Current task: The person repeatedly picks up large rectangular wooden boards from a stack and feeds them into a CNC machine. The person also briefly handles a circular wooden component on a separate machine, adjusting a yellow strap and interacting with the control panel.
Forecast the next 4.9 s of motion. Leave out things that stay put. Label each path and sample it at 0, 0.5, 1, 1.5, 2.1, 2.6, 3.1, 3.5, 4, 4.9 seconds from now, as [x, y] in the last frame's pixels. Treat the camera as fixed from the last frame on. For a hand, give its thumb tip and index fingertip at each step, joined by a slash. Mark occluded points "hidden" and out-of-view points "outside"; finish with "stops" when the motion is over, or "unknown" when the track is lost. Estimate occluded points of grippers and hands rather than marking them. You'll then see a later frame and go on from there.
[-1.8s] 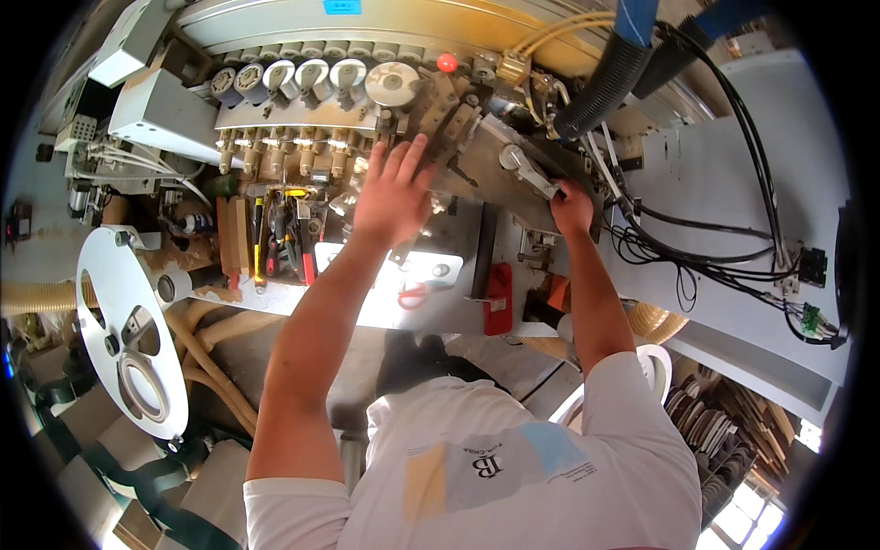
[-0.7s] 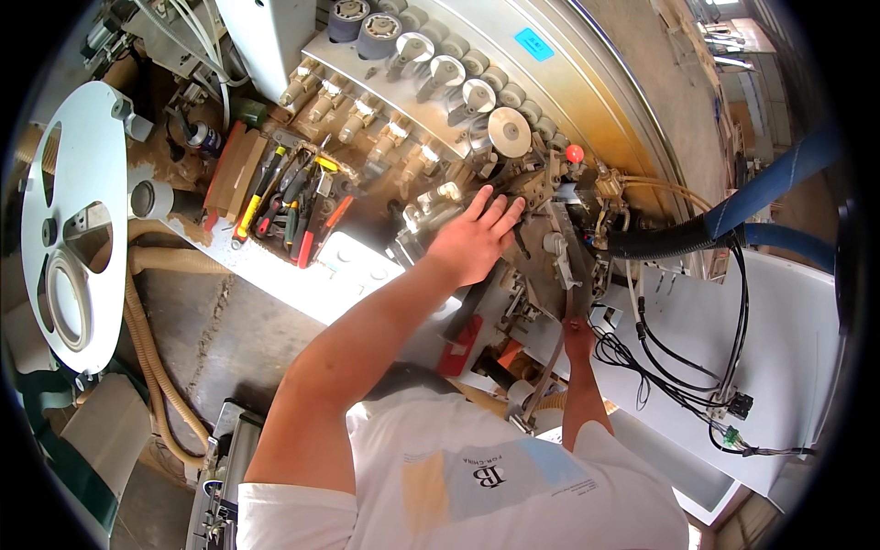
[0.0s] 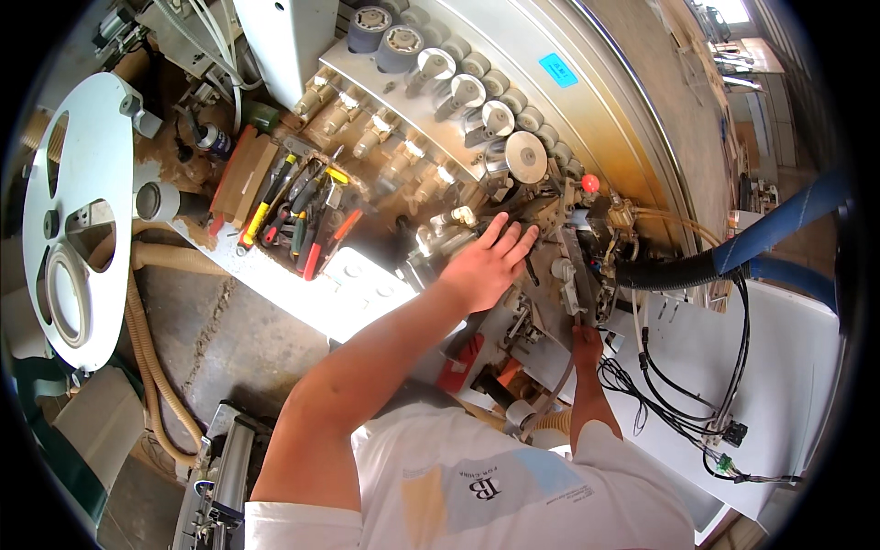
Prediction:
tan edge banding strip: [580, 337] [579, 335] [568, 319] [568, 319] [568, 319] hidden hidden hidden hidden hidden
left hand: [506, 276]/[519, 252] [507, 275]/[518, 253] [501, 274]/[508, 255] [494, 266]/[504, 251] [443, 533]/[444, 530] outside outside [500, 528]/[499, 523] [526, 490]/[524, 489] [595, 473]/[593, 472]
right hand: [575, 327]/[580, 328] [575, 328]/[580, 328] [555, 348]/[569, 338] [408, 468]/[405, 459] [372, 510]/[373, 505] [383, 533]/[387, 531] outside [426, 536]/[424, 534] [500, 535]/[498, 535] [551, 502]/[549, 501]

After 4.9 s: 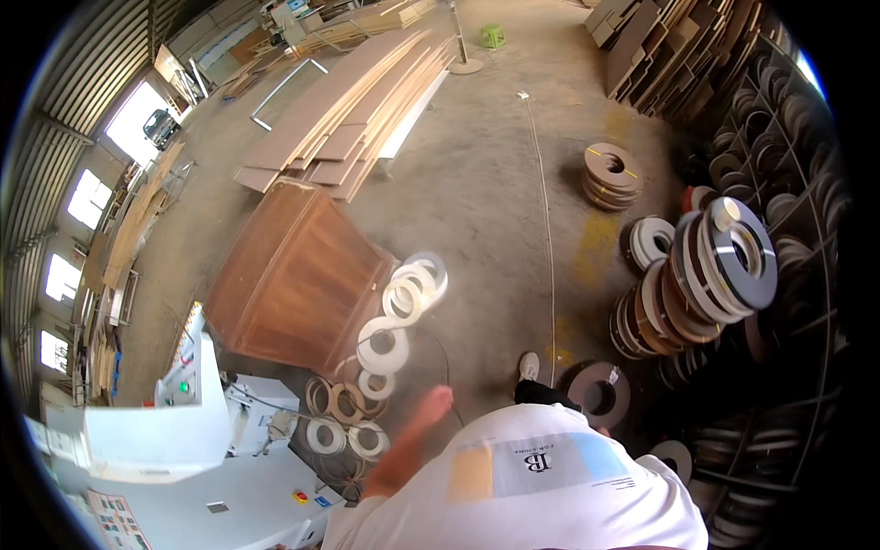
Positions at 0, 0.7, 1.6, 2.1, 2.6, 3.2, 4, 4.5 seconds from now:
left hand: [451, 396]/[452, 395] [441, 336]/[441, 336] [324, 207]/[310, 210] [326, 198]/[315, 200] [324, 197]/[314, 198] [303, 198]/[301, 203] [291, 207]/[297, 197] [289, 207]/[296, 199]
right hand: [582, 425]/[581, 425] [541, 237]/[538, 242] [420, 132]/[422, 135] [406, 151]/[409, 156] [372, 172]/[372, 176] [305, 174]/[304, 177] [274, 190]/[265, 190] [267, 198]/[265, 201]

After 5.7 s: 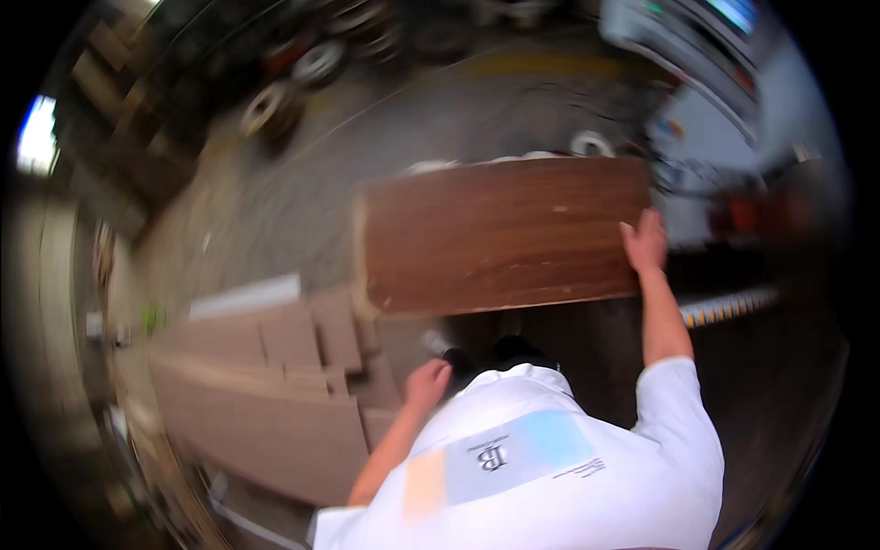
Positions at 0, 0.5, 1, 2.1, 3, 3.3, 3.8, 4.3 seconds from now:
long brown wooden board: [261, 433] [261, 433] [261, 433] [289, 458] [299, 448] [305, 430] [364, 381] [473, 336]
left hand: [449, 370]/[447, 368] [431, 423]/[435, 422] [410, 481]/[414, 479] [444, 508]/[441, 507] [428, 507]/[439, 492] [418, 499]/[431, 477] [472, 427]/[490, 418] [375, 446]/[386, 432]
right hand: [627, 226]/[649, 210] [616, 249]/[643, 234] [469, 396]/[470, 385] [390, 388]/[398, 391] [443, 416]/[451, 413] [432, 463]/[430, 457] [525, 359]/[522, 357] [692, 307]/[683, 315]

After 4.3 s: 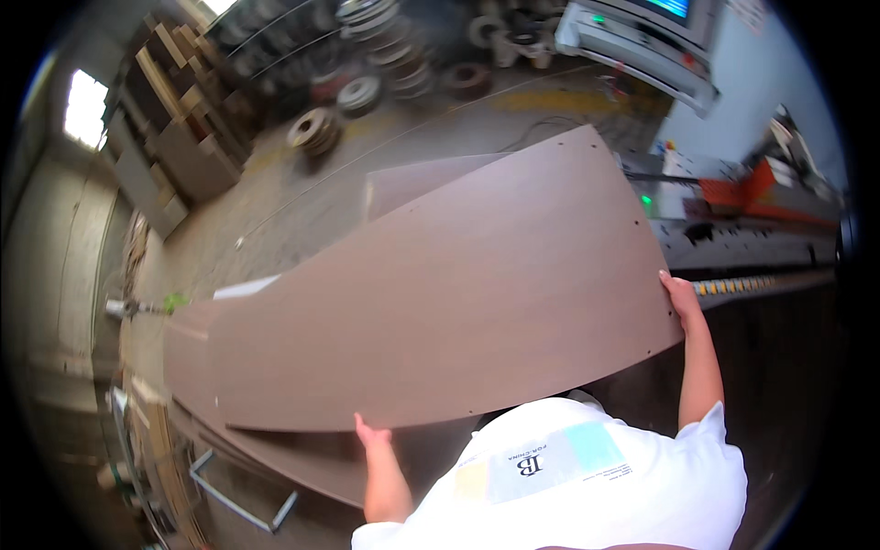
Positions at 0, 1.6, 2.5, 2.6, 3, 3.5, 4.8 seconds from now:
long brown wooden board: [447, 296] [561, 282] [536, 286] [537, 287] [564, 289] [603, 281] [588, 277]
left hand: [354, 412]/[368, 403] [434, 372]/[450, 367] [433, 374]/[448, 370] [436, 376]/[449, 372] [453, 379]/[475, 380] [512, 377]/[531, 374] [502, 378]/[511, 393]
right hand: [662, 273]/[657, 288] [733, 330]/[738, 331] [639, 373]/[618, 381] [640, 373]/[619, 382] [663, 371]/[642, 385] [703, 359]/[686, 363] [687, 365]/[670, 364]

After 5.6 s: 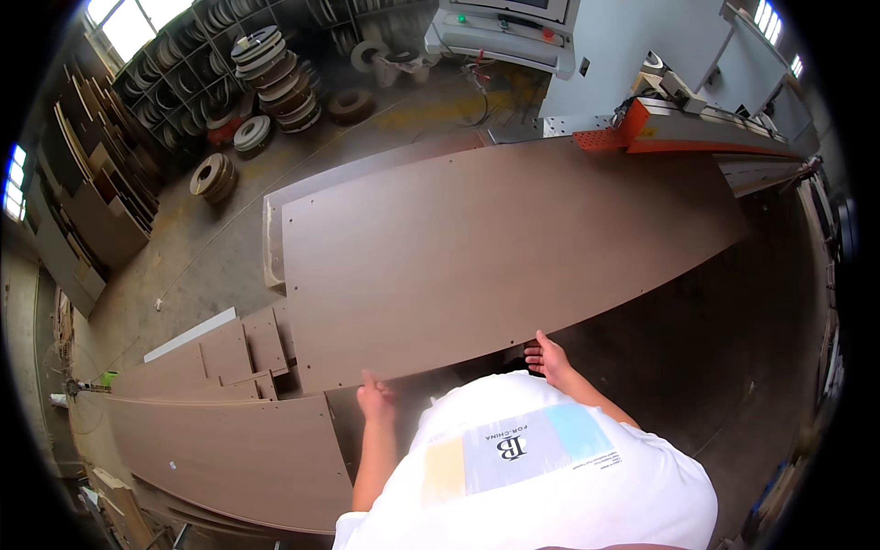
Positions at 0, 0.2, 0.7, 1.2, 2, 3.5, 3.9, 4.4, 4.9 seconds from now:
long brown wooden board: [516, 247] [540, 242] [580, 241] [601, 233] [651, 194] [709, 191] [727, 198] stops
left hand: [365, 371]/[374, 385] [343, 375]/[353, 385] [380, 366]/[388, 379] [433, 366]/[440, 372] [410, 398]/[407, 400] [461, 388]/[455, 386] [436, 391]/[436, 391] [431, 404]/[430, 402] [419, 436]/[416, 429]
right hand: [542, 331]/[532, 344] [534, 334]/[527, 345] [522, 334]/[516, 346] [515, 334]/[507, 349] [535, 325]/[520, 338] [639, 282]/[627, 289] [565, 349]/[565, 351] [562, 367]/[561, 367] [555, 368]/[554, 364]

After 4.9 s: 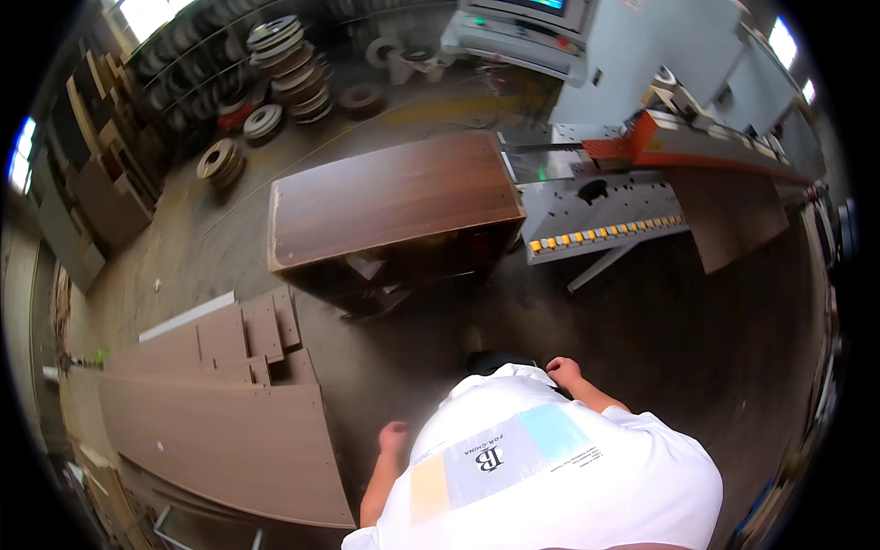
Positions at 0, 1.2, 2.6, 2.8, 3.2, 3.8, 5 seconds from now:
long brown wooden board with white sticker: [220, 440] [220, 440] [220, 435] [217, 432] [208, 429] [230, 347] [388, 275]
left hand: [410, 432]/[407, 425] [359, 489]/[365, 484] [371, 487]/[389, 481] [363, 490]/[381, 480] [343, 496]/[357, 483] [346, 382]/[364, 365] [272, 403]/[288, 401]
right hand: [550, 373]/[549, 369] [411, 326]/[418, 321] [378, 361]/[389, 358] [370, 366]/[382, 363] [349, 412]/[359, 410] [353, 322]/[354, 325] [571, 236]/[581, 255]

